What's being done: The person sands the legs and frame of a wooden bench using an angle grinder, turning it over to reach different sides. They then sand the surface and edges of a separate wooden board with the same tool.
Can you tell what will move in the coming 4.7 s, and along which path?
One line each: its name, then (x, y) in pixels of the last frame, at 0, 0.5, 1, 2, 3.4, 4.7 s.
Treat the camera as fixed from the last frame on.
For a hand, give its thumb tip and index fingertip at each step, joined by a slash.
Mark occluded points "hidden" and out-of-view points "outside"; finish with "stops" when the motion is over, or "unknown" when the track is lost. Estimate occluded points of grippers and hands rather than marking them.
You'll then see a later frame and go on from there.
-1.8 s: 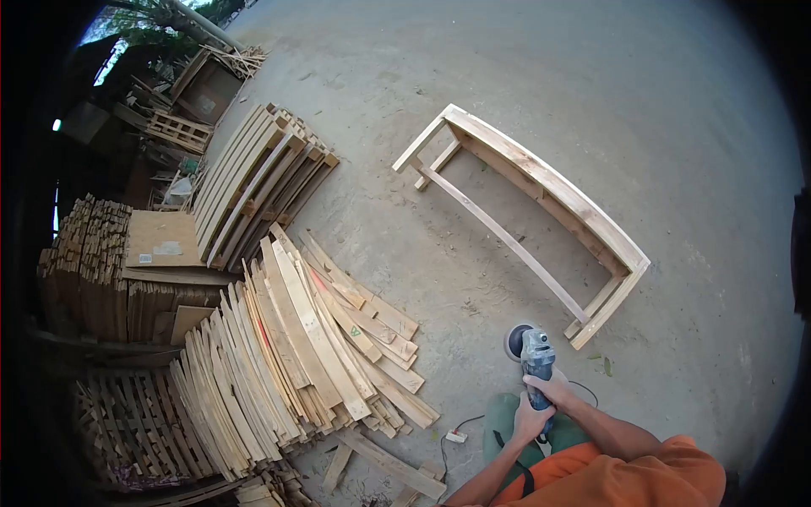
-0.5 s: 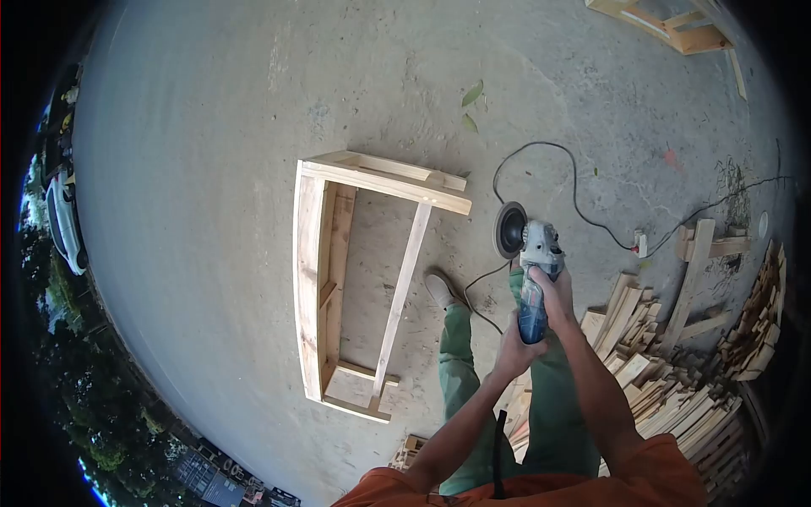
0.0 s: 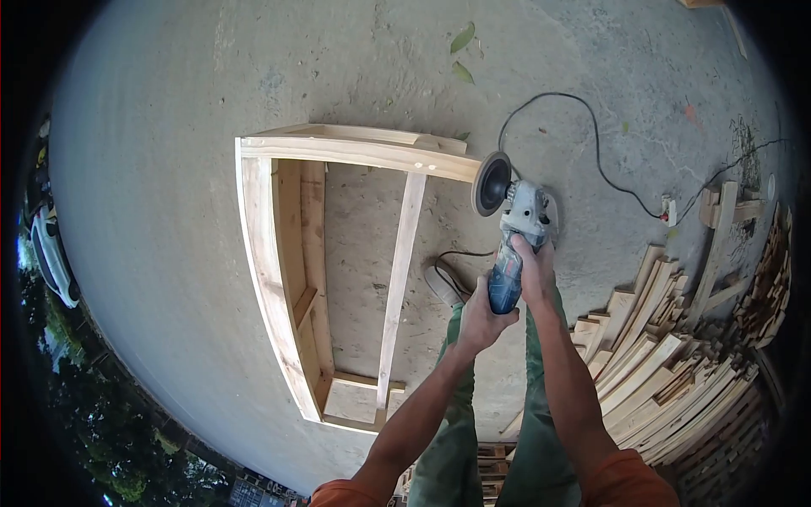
blue angle grinder: (517, 238) (514, 237) (524, 232) (521, 228) (497, 195) (488, 198)
wooden bench: (317, 266) (317, 266) (317, 266) (317, 266) (313, 222) (311, 214)
left hand: (517, 313)/(494, 275) (509, 306)/(489, 270) (528, 302)/(504, 267) (527, 298)/(506, 259) (415, 238)/(394, 216) (402, 244)/(380, 222)
right hand: (510, 240)/(512, 224) (510, 238)/(514, 222) (518, 234)/(525, 216) (519, 229)/(529, 208) (495, 184)/(497, 173) (481, 187)/(491, 172)

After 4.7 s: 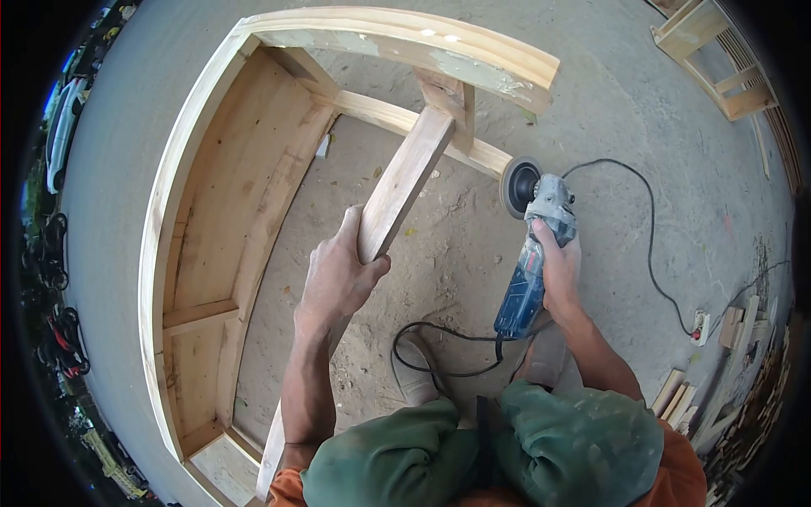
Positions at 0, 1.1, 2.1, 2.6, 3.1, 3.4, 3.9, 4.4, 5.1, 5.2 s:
blue angle grinder: (537, 247) (544, 237) (536, 243) (537, 241) (635, 227) (719, 266) hidden hidden hidden hidden
wooden bench: (279, 215) (279, 218) (279, 219) (277, 220) (290, 208) (248, 317) stops
left hand: (387, 263)/(365, 217) (379, 265)/(361, 223) (379, 261)/(363, 216) (381, 256)/(362, 214) (391, 260)/(373, 215) (469, 302)/(386, 214) unknown
right hand: (537, 222)/(547, 214) (545, 221)/(553, 212) (535, 218)/(546, 208) (542, 214)/(547, 207) (657, 188)/(632, 210) (725, 206)/(711, 227) unknown

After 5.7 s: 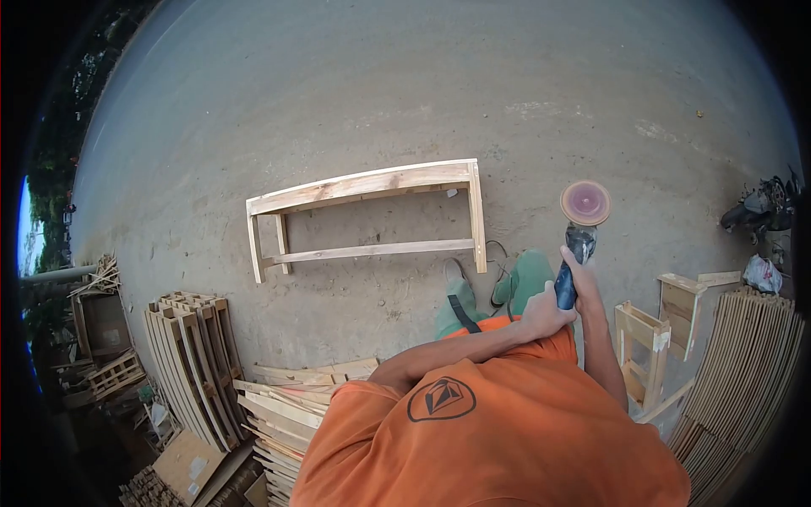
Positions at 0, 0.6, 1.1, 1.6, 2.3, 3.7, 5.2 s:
blue angle grinder: (578, 247) (575, 199) (558, 181) (550, 187) stops
wooden bench: (367, 203) (367, 203) (399, 220) (403, 219) (397, 212) (351, 283) (372, 291)
left hand: (572, 313)/(552, 296) (508, 199)/(483, 198) (439, 176)/(440, 190) (440, 177)/(442, 178) (425, 179)/(428, 179) (365, 328)/(387, 310) (427, 336)/(426, 329)
right hand: (566, 248)/(570, 255) (569, 191)/(571, 194) (551, 177)/(561, 181) (542, 182)/(551, 185) (547, 188)/(554, 191) (403, 271)/(409, 266) (415, 245)/(413, 249)

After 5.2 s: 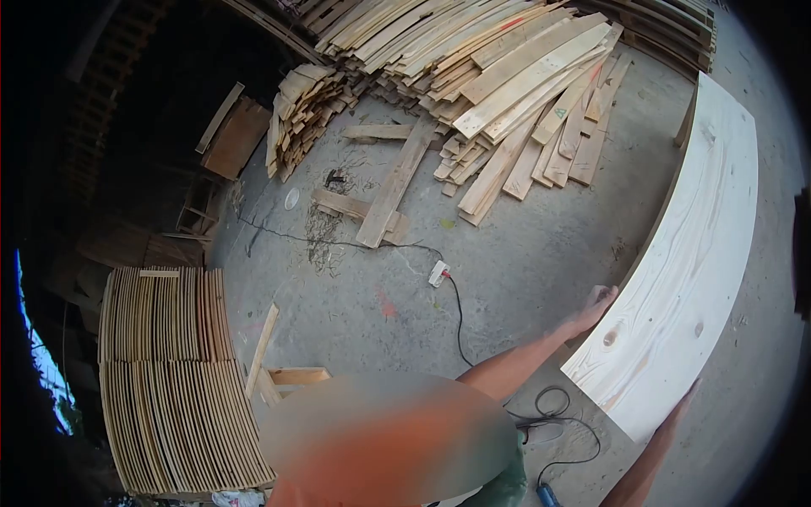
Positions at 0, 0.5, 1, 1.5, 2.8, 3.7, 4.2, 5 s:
blue angle grinder: (547, 494) (549, 501) outside (561, 492) (578, 467) (574, 408) (576, 404) (571, 399)
wooden bench: (684, 266) (672, 288) (613, 366) stops
left hand: (616, 291)/(609, 289) (611, 338)/(616, 291) (604, 352)/(611, 327) (566, 453)/(577, 440) (538, 469)/(553, 455) (558, 396)/(562, 383) (522, 432)/(531, 435) (539, 425)/(551, 424)
right hand: (700, 381)/(689, 366) (623, 393)/(619, 399) (557, 495)/(544, 506) (559, 490)/(564, 480) (580, 475)/(578, 459) (572, 401)/(585, 398) (575, 395)/(589, 393) (571, 389)/(586, 388)

